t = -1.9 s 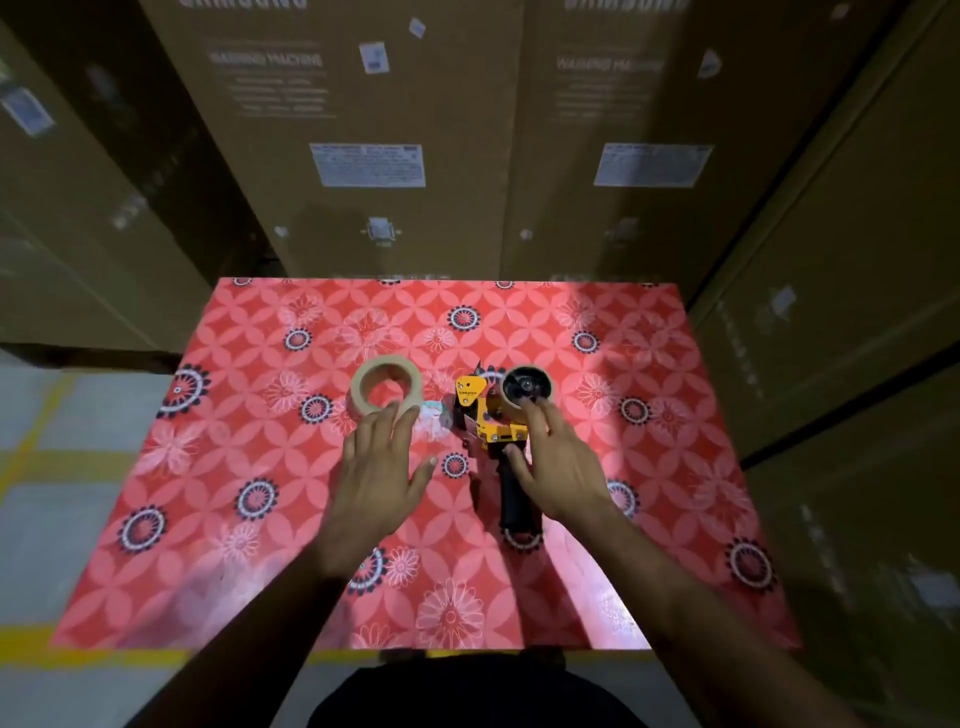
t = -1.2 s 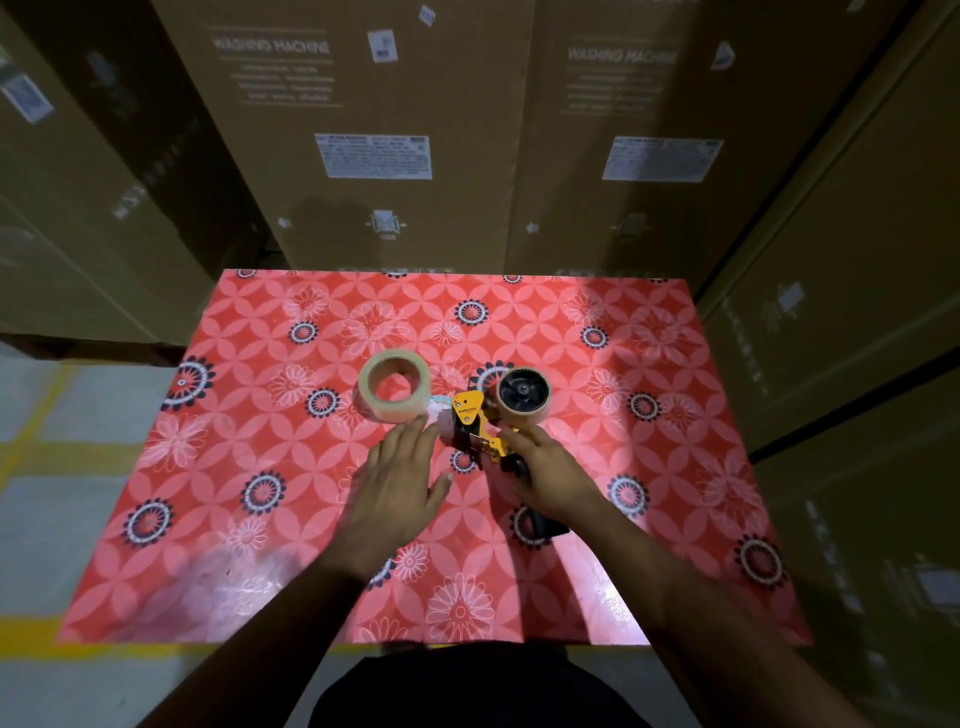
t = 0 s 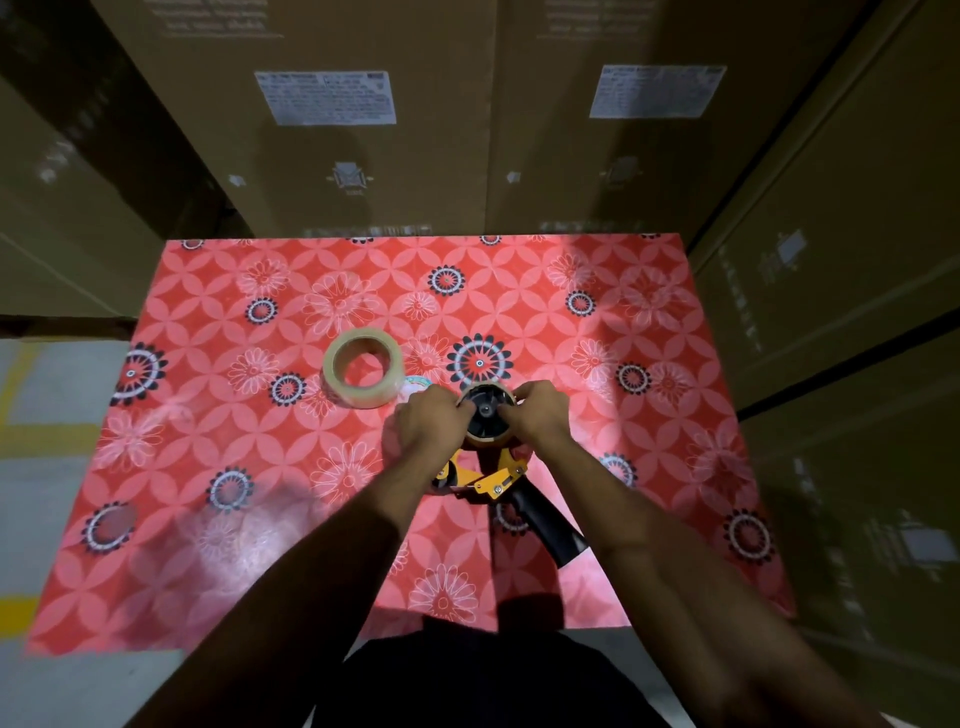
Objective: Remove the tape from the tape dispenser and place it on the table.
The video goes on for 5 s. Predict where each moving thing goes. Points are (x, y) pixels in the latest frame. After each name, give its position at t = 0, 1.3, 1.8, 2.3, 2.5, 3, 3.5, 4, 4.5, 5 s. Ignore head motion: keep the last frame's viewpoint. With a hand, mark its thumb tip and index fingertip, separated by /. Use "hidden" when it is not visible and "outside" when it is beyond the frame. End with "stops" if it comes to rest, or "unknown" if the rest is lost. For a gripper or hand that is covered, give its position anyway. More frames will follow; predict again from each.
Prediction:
left hand: (466, 401)/(455, 428) (411, 371)/(457, 403) (414, 371)/(458, 410) (416, 371)/(461, 411) (418, 372)/(464, 408) (416, 370)/(459, 408) (425, 368)/(463, 410) (427, 367)/(466, 406) (430, 368)/(460, 426) (432, 369)/(474, 410)
right hand: (503, 409)/(508, 410) (465, 439)/(505, 387) (510, 417)/(514, 394) (517, 412)/(513, 393) (517, 417)/(518, 386) (520, 417)/(524, 387) (518, 417)/(517, 388) (516, 418)/(511, 383) (519, 415)/(517, 383) (519, 418)/(518, 389)

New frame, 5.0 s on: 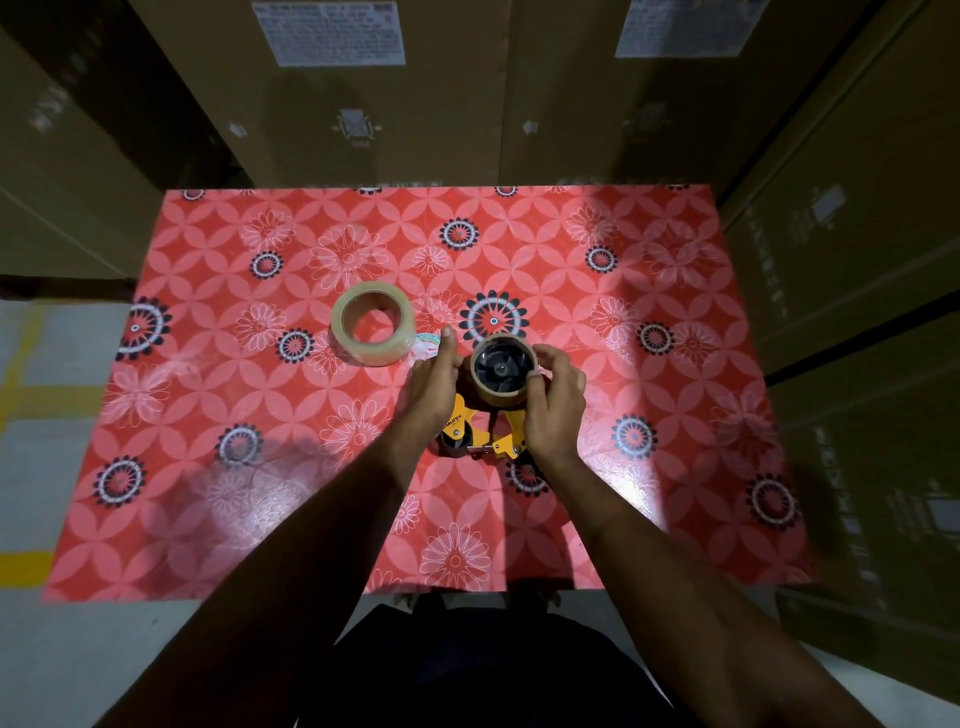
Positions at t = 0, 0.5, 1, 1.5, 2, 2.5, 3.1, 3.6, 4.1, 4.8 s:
left hand: (445, 322)/(488, 368) (448, 322)/(475, 357) (453, 327)/(475, 370) (449, 324)/(463, 356) (442, 327)/(461, 365) stops
right hand: (536, 375)/(535, 346) (530, 376)/(524, 344) (527, 376)/(526, 344) (531, 372)/(525, 340) (534, 369)/(530, 342) (532, 370)/(528, 342) (526, 372)/(525, 340) (531, 354)/(528, 363) (533, 367)/(538, 333) (480, 389)/(523, 344)

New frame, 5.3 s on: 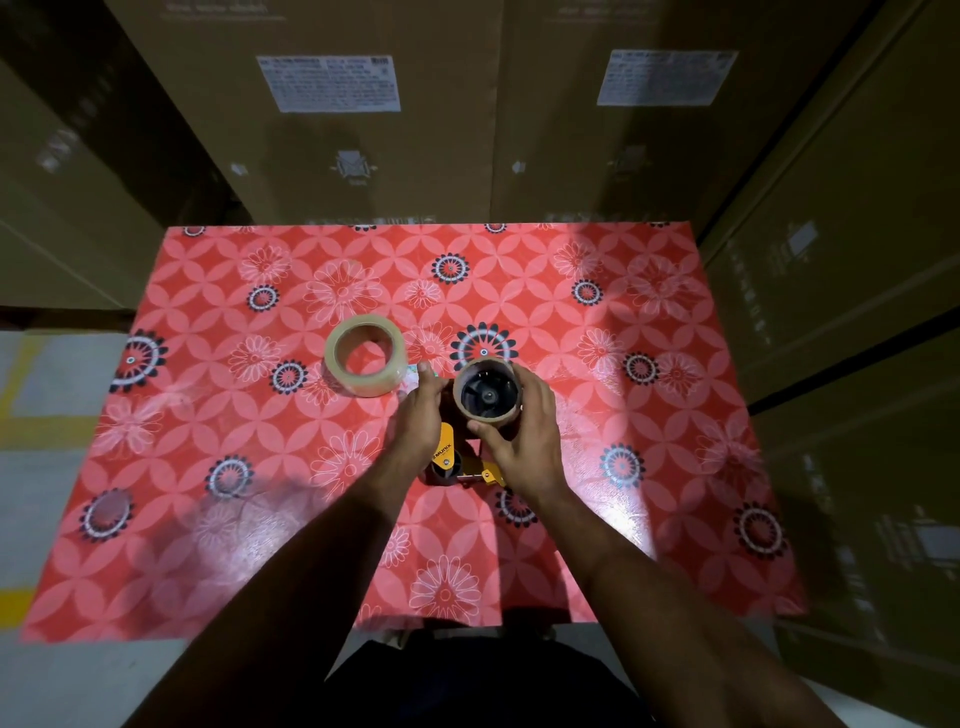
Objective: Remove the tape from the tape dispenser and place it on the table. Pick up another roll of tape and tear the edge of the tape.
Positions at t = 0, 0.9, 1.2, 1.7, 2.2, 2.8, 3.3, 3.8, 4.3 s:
yellow and black tape dispenser: (483, 470) (508, 465) (510, 470) (490, 434) (456, 404) (402, 639) stops
nearly empty tape roll: (487, 393) (587, 363) (586, 370) stops
full clear tape roll: (365, 354) (365, 354) (365, 354) (365, 354) (364, 350) (413, 400) (423, 416) (429, 426) (429, 433)
left hand: (418, 361)/(458, 382) (443, 396)/(453, 380) (442, 445)/(431, 406) (441, 426)/(429, 394) (382, 405)/(387, 358) (406, 394)/(394, 364) (417, 429)/(416, 369) (418, 427)/(416, 397) (418, 432)/(418, 394)
right hand: (471, 414)/(512, 368) (560, 380)/(610, 366) (567, 390)/(612, 353) (463, 460)/(462, 413) (457, 450)/(461, 390) (425, 403)/(418, 353) (442, 398)/(424, 363) (447, 414)/(431, 374) (441, 430)/(424, 385)

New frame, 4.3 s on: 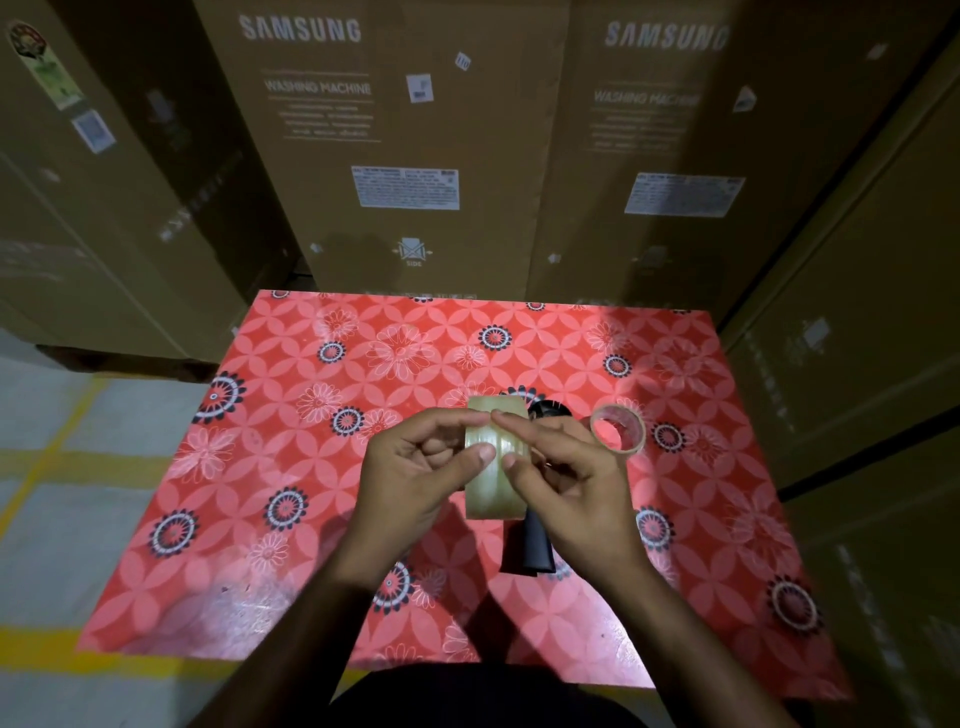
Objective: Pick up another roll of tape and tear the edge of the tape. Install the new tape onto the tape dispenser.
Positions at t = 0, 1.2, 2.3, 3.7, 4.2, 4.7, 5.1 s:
full clear tape roll: (497, 456) (508, 463) (501, 481) (483, 478) (502, 469) (515, 461) (550, 431)
left hand: (489, 454)/(493, 420) (502, 461)/(496, 415) (483, 450)/(496, 435) (434, 408)/(440, 417) (441, 410)/(439, 413) (426, 410)/(426, 409) (449, 451)/(430, 411)
right hand: (512, 450)/(500, 412) (522, 426)/(512, 409) (510, 455)/(502, 432) (480, 487)/(478, 475) (494, 499)/(491, 465) (501, 514)/(542, 416) (526, 485)/(570, 375)

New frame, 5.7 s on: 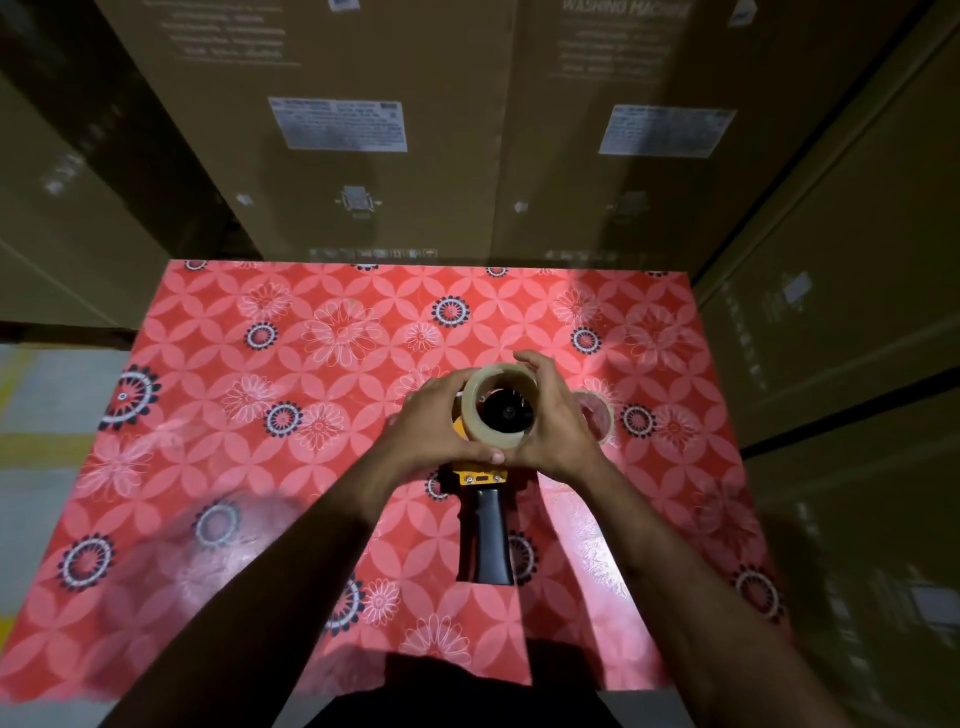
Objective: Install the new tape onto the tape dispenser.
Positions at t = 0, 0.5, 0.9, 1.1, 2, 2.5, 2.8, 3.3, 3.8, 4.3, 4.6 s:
left hand: (505, 460)/(496, 376) (504, 454)/(500, 372) (504, 456)/(500, 382) (504, 434)/(480, 371) (414, 486)/(435, 449) (413, 500)/(440, 444) (403, 524)/(419, 510) (509, 456)/(474, 440) (479, 455)/(477, 458) (465, 466)/(457, 478) (445, 492)/(439, 497)
right hand: (483, 451)/(517, 355) (487, 451)/(525, 363) (490, 457)/(520, 370) (503, 444)/(527, 370) (480, 511)/(494, 459) (480, 544)/(473, 465) (486, 541)/(485, 472) (502, 571)/(493, 492) (494, 566)/(489, 492) (481, 554)/(482, 511) (490, 540)/(495, 481)

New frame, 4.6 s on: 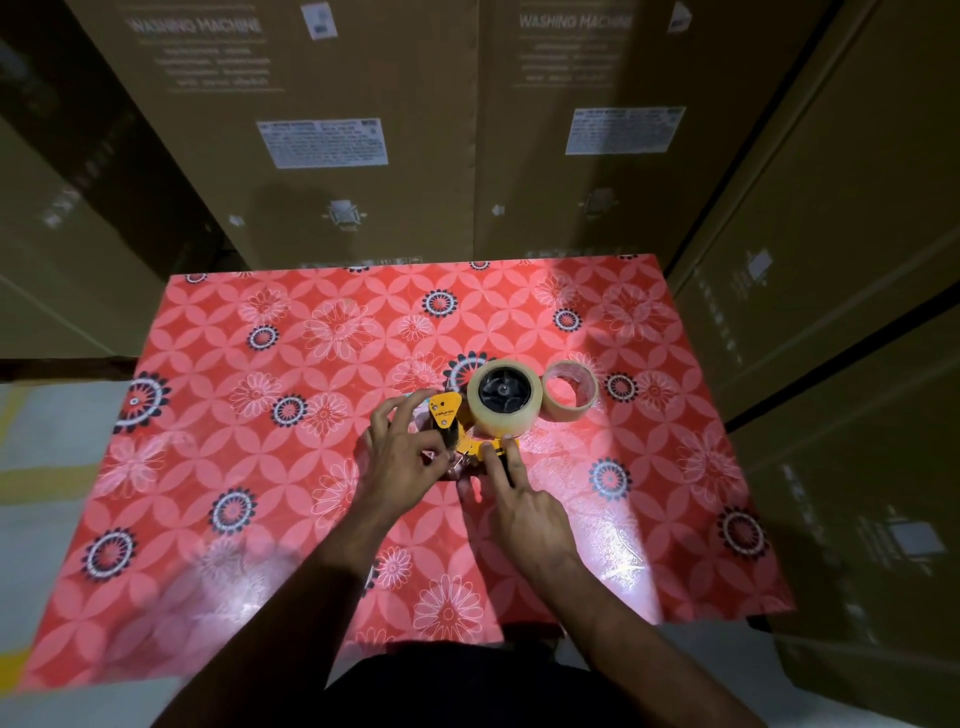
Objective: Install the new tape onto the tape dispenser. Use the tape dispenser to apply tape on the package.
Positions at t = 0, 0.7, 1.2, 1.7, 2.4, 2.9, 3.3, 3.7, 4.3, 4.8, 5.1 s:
yellow and black tape dispenser: (483, 446) (478, 447) (472, 448) (469, 447) (461, 451) (460, 452) (456, 450) (460, 450) (470, 448) (466, 441) (472, 431)
full clear tape roll: (504, 395) (504, 395) (504, 395) (504, 395) (504, 395) (504, 395) (504, 395) (504, 395) (477, 392) (478, 385) (471, 355)
left hand: (447, 461)/(443, 464) (414, 470)/(408, 477) (407, 461)/(404, 463) (424, 467)/(423, 459) (394, 474)/(386, 452) (379, 470)/(382, 454) (372, 466)/(375, 462) (372, 478)/(374, 470) (349, 488)/(354, 478) (338, 521)/(324, 511) (343, 464)/(366, 472)
right hand: (492, 490)/(493, 443) (525, 503)/(498, 440) (500, 497)/(482, 437) (483, 470)/(477, 435) (493, 487)/(480, 451) (467, 480)/(469, 434) (453, 456)/(455, 420) (444, 456)/(457, 432) (497, 421)/(457, 495) (466, 439)/(478, 476) (481, 412)/(503, 469)

